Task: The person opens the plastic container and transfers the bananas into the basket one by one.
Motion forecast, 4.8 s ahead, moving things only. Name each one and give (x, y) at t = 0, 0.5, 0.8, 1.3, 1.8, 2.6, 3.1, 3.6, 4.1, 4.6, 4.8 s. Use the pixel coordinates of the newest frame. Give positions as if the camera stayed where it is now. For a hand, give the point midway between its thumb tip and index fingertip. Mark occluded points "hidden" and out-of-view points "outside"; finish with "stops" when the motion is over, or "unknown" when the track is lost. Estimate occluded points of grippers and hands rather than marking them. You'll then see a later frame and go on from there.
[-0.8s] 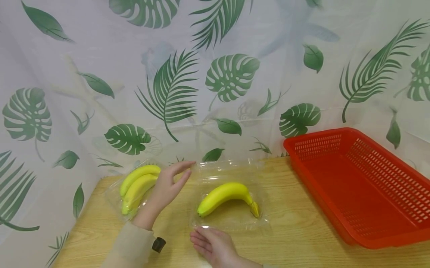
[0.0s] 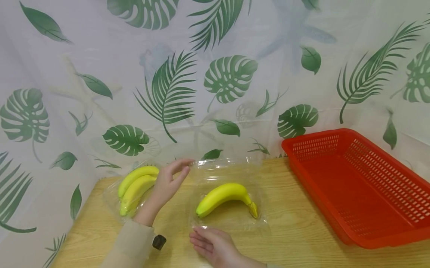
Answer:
right hand: (203, 221) (204, 224) (205, 223) (208, 214) (220, 192) (238, 178) (246, 174) (249, 175) (248, 177) stops

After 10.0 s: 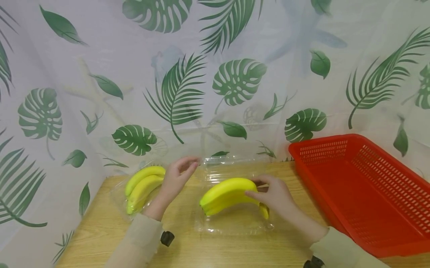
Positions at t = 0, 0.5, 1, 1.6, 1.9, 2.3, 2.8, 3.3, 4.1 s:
bunch of yellow bananas: (234, 191) (239, 189) (247, 184) (255, 175) (261, 170) (270, 164) (284, 157) (302, 148) (318, 144)
right hand: (251, 182) (256, 179) (261, 176) (271, 166) (277, 162) (287, 156) (301, 150) (320, 143) (336, 139)

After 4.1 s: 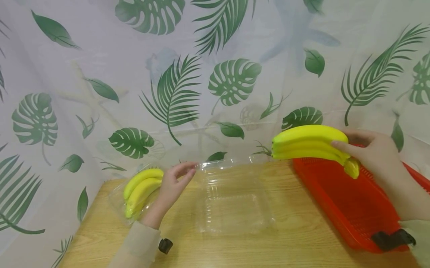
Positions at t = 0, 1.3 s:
bunch of yellow bananas: (314, 142) (331, 145)
right hand: (332, 137) (350, 143)

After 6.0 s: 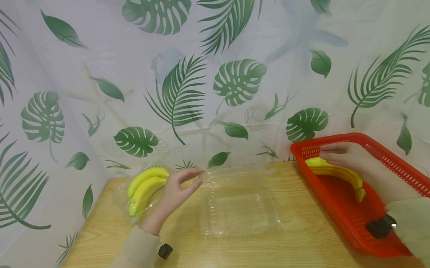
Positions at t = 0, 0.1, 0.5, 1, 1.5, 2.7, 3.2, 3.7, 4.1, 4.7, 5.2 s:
clear plastic clamshell container: (239, 201) (239, 201) (239, 202) (239, 203) (239, 203) (237, 193) (236, 190) (236, 186) (235, 183) (233, 181) (233, 179)
left hand: (211, 173) (211, 173) (211, 176) (211, 179) (211, 181) (214, 187) (215, 187) (216, 187) (216, 184) (216, 181) (216, 178)
right hand: (318, 150) (315, 150) (306, 153) (296, 157) (284, 165) (270, 176) (267, 177) (265, 176) (263, 173) stops

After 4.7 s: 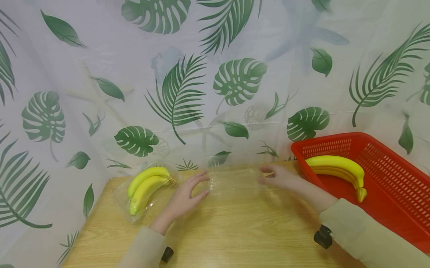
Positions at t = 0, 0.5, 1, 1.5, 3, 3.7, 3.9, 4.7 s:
left hand: (216, 180) (216, 178) (214, 177) (210, 173) (183, 169) (165, 171) (159, 174) (141, 182)
right hand: (261, 170) (261, 171) (261, 169) (259, 165) (236, 160) (223, 158) (218, 159) (202, 161)

